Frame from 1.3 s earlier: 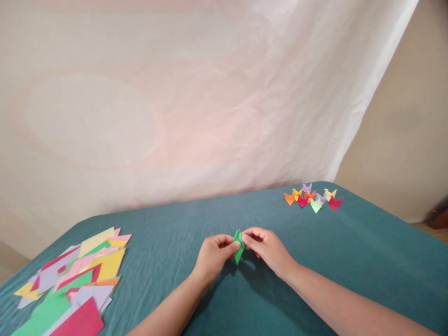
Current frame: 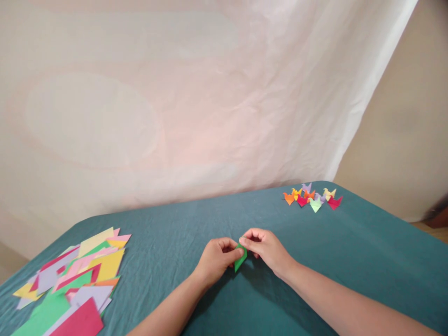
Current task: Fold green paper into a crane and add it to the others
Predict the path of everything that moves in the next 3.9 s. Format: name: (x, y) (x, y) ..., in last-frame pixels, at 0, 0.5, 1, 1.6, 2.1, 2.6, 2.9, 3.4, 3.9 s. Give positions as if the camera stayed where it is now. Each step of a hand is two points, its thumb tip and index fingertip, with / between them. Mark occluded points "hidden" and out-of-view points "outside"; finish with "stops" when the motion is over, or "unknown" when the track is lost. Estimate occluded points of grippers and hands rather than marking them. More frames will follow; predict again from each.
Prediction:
green origami paper crane: (241, 256) (240, 252) (236, 249) (236, 248) (234, 246) (237, 249) (236, 245) (238, 243) (237, 248)
left hand: (245, 251)/(242, 257) (243, 247)/(240, 254) (240, 244)/(238, 250) (239, 243)/(236, 249) (237, 240)/(234, 248) (237, 243)/(236, 251) (236, 242)/(235, 250) (238, 243)/(236, 250) (241, 245)/(242, 251)
right hand: (241, 239)/(244, 245) (241, 241)/(242, 246) (241, 240)/(245, 246) (240, 243)/(245, 249) (241, 242)/(242, 248) (242, 247)/(249, 253) (241, 246)/(245, 252) (243, 243)/(246, 249) (241, 244)/(235, 236)

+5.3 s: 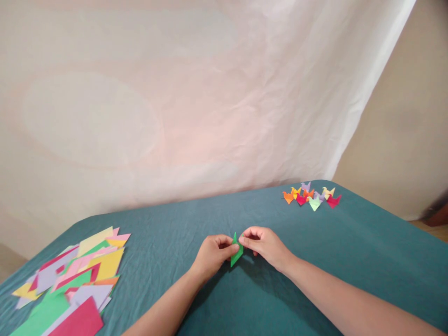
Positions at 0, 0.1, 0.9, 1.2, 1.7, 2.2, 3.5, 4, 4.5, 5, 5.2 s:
left hand: (241, 247)/(236, 254) (241, 246)/(237, 254) (238, 243)/(236, 250) (238, 243)/(235, 250) (238, 242)/(236, 248) (236, 243)/(233, 251) (236, 238)/(230, 247) (235, 236)/(236, 246) (239, 242)/(237, 250) (240, 243)/(238, 251) (242, 245)/(238, 253)

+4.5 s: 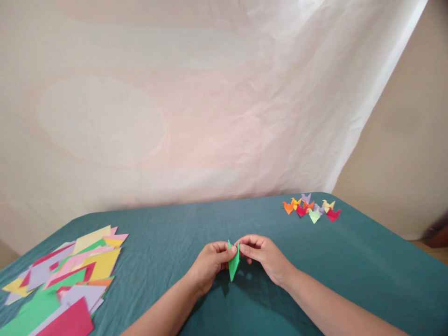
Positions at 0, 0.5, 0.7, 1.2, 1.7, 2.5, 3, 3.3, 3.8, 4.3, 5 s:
green origami paper crane: (234, 261) (234, 263) (234, 263) (232, 263) (232, 262) (231, 261) (230, 259) (228, 259) (229, 259) (229, 253) (231, 257)
left hand: (239, 249)/(235, 258) (240, 250)/(237, 258) (241, 253)/(237, 261) (241, 253)/(238, 257) (242, 253)/(237, 256) (240, 250)/(237, 253) (239, 246)/(236, 252) (239, 246)/(237, 251) (239, 248)/(237, 252) (240, 249)/(237, 254) (237, 252)/(236, 242)
right hand: (240, 248)/(235, 249) (241, 250)/(238, 248) (242, 250)/(240, 247) (242, 253)/(242, 253) (243, 252)/(242, 253) (242, 251)/(241, 251) (241, 251)/(241, 252) (240, 247)/(238, 255) (240, 251)/(241, 254) (242, 253)/(243, 256) (241, 248)/(241, 253)

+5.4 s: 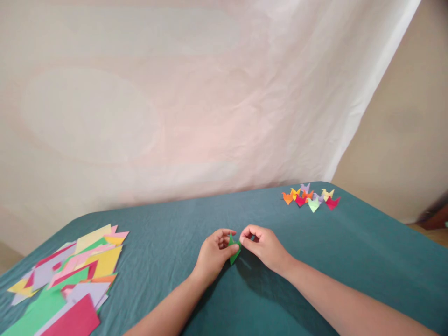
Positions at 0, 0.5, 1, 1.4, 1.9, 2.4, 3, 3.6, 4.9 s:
green origami paper crane: (234, 250) (230, 241) (234, 240) stops
left hand: (239, 247)/(236, 235) (232, 237)/(228, 231) (234, 239)/(226, 231) (234, 241)/(235, 239) (233, 237)/(234, 233) (233, 237)/(233, 234) (235, 235)/(233, 239) (236, 236)/(232, 242) (235, 240)/(228, 236)
right hand: (242, 240)/(243, 244) (238, 240)/(237, 242) (239, 240)/(242, 245) (241, 237)/(245, 237) (241, 238)/(237, 234) (241, 235)/(237, 234) (240, 236)/(238, 239) (240, 236)/(240, 241) (238, 240)/(244, 241)

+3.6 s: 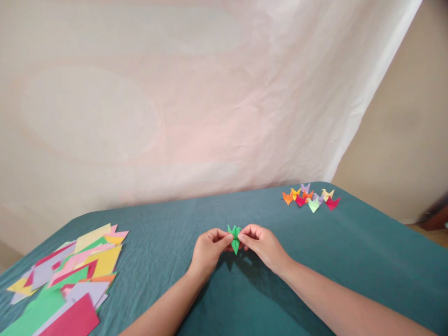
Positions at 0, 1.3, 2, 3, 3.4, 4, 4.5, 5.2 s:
left hand: (235, 236)/(231, 241) (235, 240)/(228, 236) (236, 240)/(232, 245) (238, 246)/(234, 252) (241, 249)/(234, 254) (237, 244)/(231, 250) (235, 239)/(229, 246) (237, 241)/(234, 248)

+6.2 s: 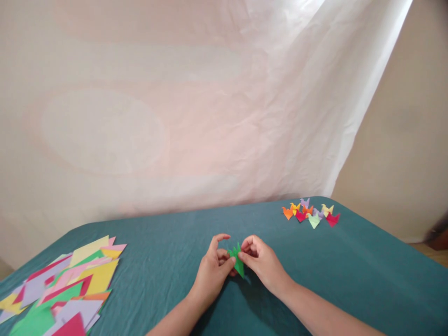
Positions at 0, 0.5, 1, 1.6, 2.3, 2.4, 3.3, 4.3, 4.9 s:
green origami paper crane: (237, 259) (235, 255) (236, 256) (234, 250) (234, 250) (234, 251) (234, 248) (235, 249) (230, 250)
left hand: (236, 259)/(230, 241) (232, 262)/(237, 262) (234, 257)/(237, 254) (235, 252)/(234, 256) (236, 252)/(232, 260) (235, 253)/(232, 259) (235, 251)/(228, 257) (235, 253)/(230, 268) (232, 250)/(228, 258)
right hand: (240, 255)/(245, 251) (240, 256)/(244, 255) (241, 254)/(237, 254) (240, 252)/(238, 254) (239, 251)/(240, 258) (239, 251)/(241, 258) (238, 251)/(244, 256) (237, 255)/(242, 265) (239, 257)/(238, 259)

